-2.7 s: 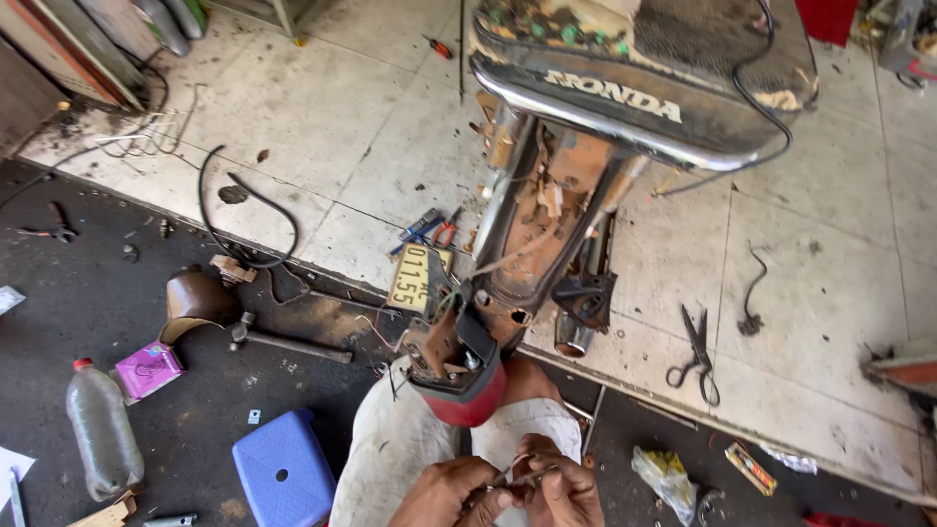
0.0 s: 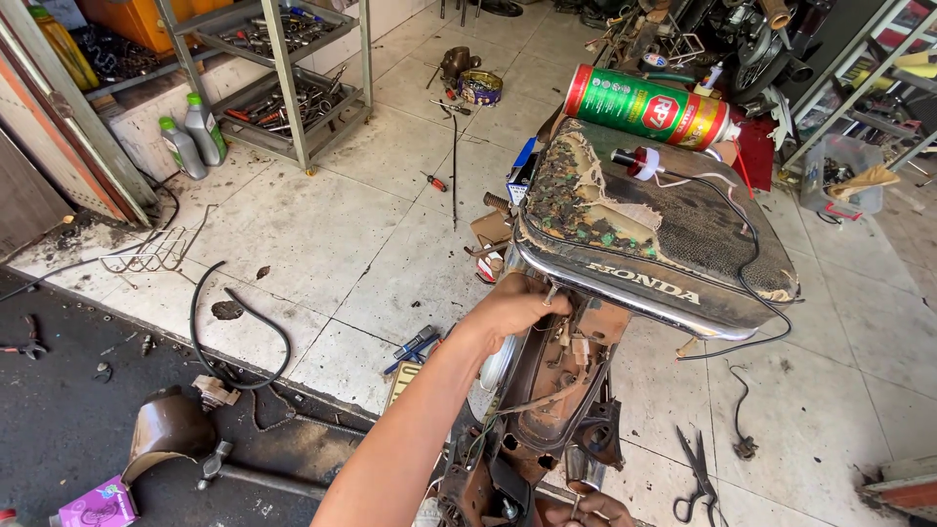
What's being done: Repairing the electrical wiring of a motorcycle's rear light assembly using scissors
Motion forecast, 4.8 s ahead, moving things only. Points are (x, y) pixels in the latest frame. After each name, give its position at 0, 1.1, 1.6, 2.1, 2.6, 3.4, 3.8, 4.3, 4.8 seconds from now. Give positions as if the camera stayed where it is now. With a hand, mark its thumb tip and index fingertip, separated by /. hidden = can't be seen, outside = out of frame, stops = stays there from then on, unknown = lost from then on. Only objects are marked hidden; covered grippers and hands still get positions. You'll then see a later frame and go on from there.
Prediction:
thin electrical wire: (575, 506) (576, 365) (572, 369) (611, 411) (609, 381) (579, 352) (579, 350) (584, 351) (572, 330)
left hand: (565, 307)/(557, 311) (580, 335)/(577, 327) (570, 322)/(571, 310) (562, 317)/(555, 318) (564, 327)/(562, 323) (570, 334)/(564, 327) (571, 334)/(563, 325) (574, 343)/(566, 334) (560, 311)/(561, 326)
right hand: (586, 519)/(587, 506) (567, 377)/(582, 363) (569, 390)/(576, 377) (624, 418)/(615, 409) (614, 395)/(610, 363) (590, 370)/(598, 371) (587, 369)/(595, 367) (585, 365)/(595, 361) (628, 381)/(625, 358)

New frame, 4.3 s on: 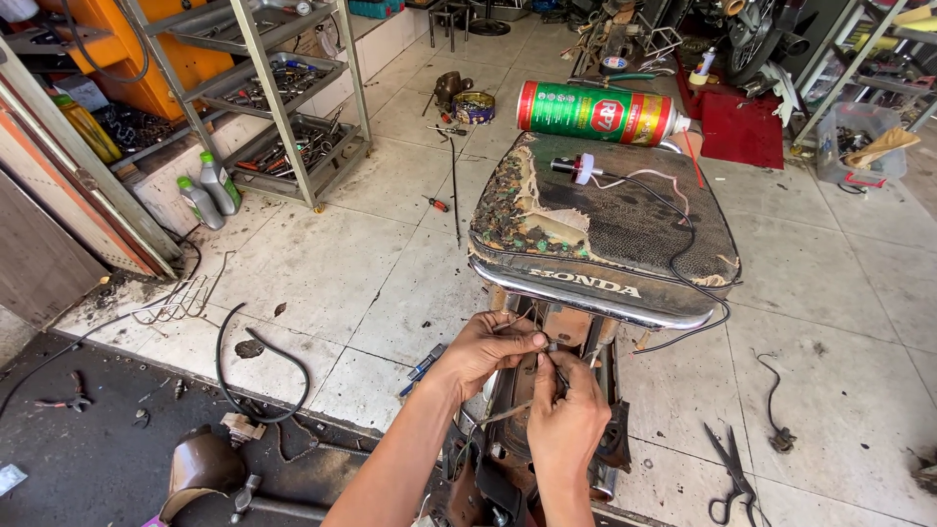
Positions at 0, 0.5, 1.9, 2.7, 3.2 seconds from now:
thin electrical wire: (548, 350) (535, 331) (535, 349) (540, 355) (545, 357)
left hand: (538, 344)/(533, 336) (519, 314)/(527, 329) (525, 348)/(540, 327) (533, 349)/(540, 337) (534, 357)/(541, 343)
right hand: (547, 363)/(558, 359) (583, 374)/(579, 352) (544, 376)/(553, 358) stops

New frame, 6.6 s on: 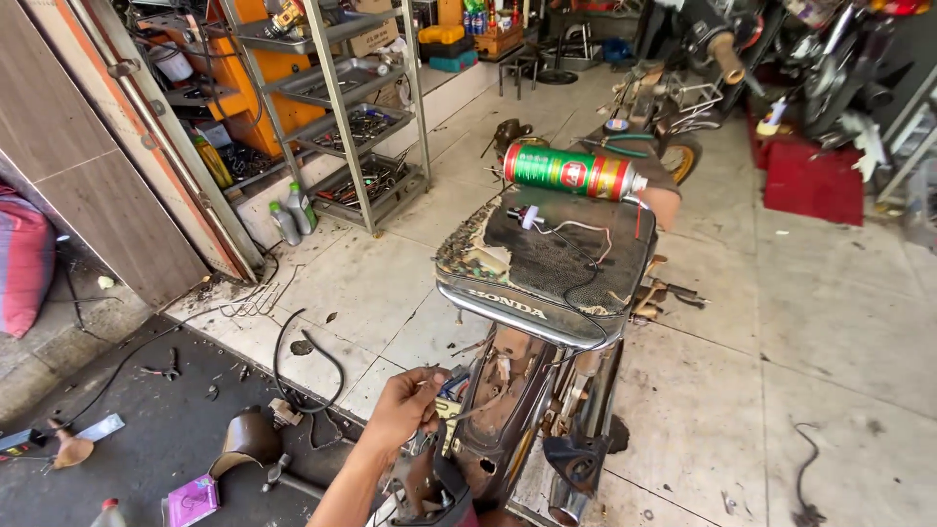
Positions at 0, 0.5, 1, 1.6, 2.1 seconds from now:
large black metal scissors: hidden hidden (536, 470) (545, 443) (536, 443)
thin electrical wire: (438, 384) (454, 368) (471, 378) (488, 385) (490, 388)
left hand: (441, 378)/(451, 383) (462, 385)/(464, 382) (474, 389)/(479, 381) (498, 396)/(497, 394) (498, 405)/(497, 408)

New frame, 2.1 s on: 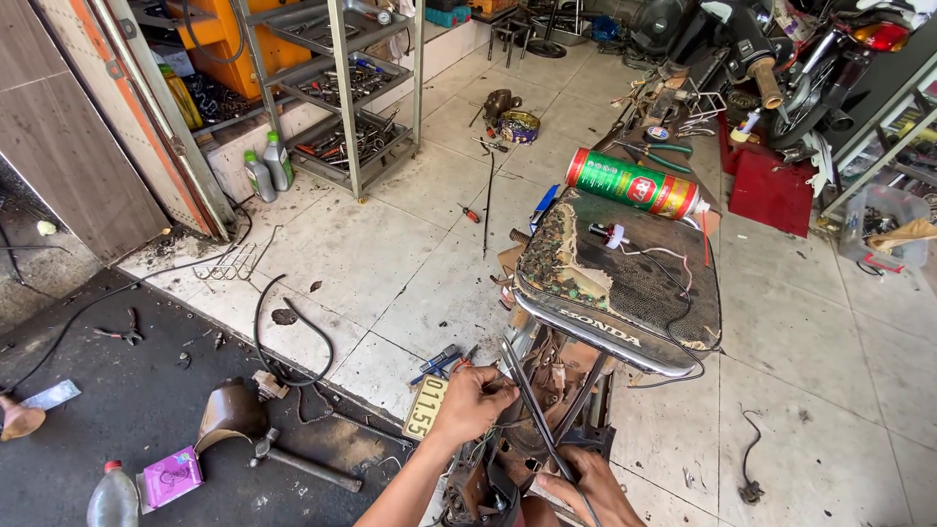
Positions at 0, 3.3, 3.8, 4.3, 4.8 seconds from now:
large black metal scissors: (546, 435) (558, 449) (586, 449) (615, 448) (587, 402)
thin electrical wire: (505, 378) (518, 366) (545, 346) (547, 345) (532, 348)
left hand: (511, 395)/(511, 398) (516, 381)/(522, 364) (536, 336)/(538, 336) (546, 353)/(552, 341) (547, 360)/(549, 355)
right hand: (540, 479)/(555, 485) (573, 502)/(578, 524) unknown

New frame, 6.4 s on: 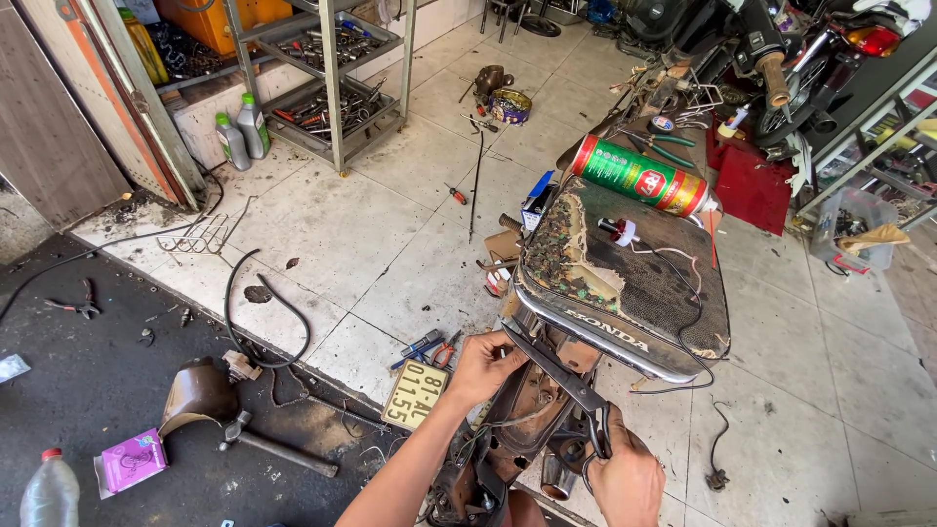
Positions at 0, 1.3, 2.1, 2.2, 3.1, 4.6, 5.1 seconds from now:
large black metal scissors: (583, 395) (580, 398) (578, 395) (577, 395) (579, 406) (595, 453) (587, 473)
thin electrical wire: (517, 347) (517, 345) (518, 342) (518, 343) (529, 342) (522, 351) (547, 368)
left hand: (526, 355)/(529, 352) (526, 359)/(535, 355) (531, 349)/(524, 352) (529, 350)/(527, 352) (532, 349)/(530, 355) (520, 356)/(520, 345) (542, 397)/(548, 385)
right hand: (595, 451)/(616, 405) (592, 450)/(613, 406) (582, 448)/(605, 406) (582, 446)/(600, 406) (587, 456)/(597, 415) (600, 505)/(625, 483) outside/(609, 509)

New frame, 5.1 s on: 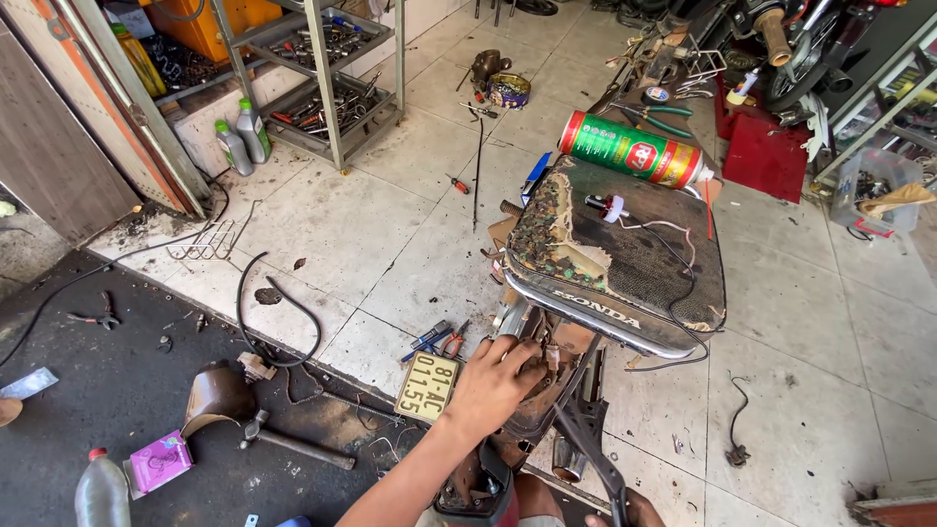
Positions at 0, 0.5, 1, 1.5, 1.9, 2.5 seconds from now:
large black metal scissors: (593, 454) (591, 422) (571, 395) (576, 386) stops
thin electrical wire: (536, 351) (538, 343) (519, 336) stops
left hand: (533, 380)/(538, 368) (538, 350)/(540, 342) (528, 347)/(530, 344) (529, 346)/(532, 339) (525, 346)/(528, 341) (520, 341)/(528, 342)
right hand: (589, 520)/(616, 488) (579, 475)/(618, 449) (555, 442)/(589, 426) (583, 437)/(610, 402) (584, 434)/(605, 395) (586, 430)/(606, 388)

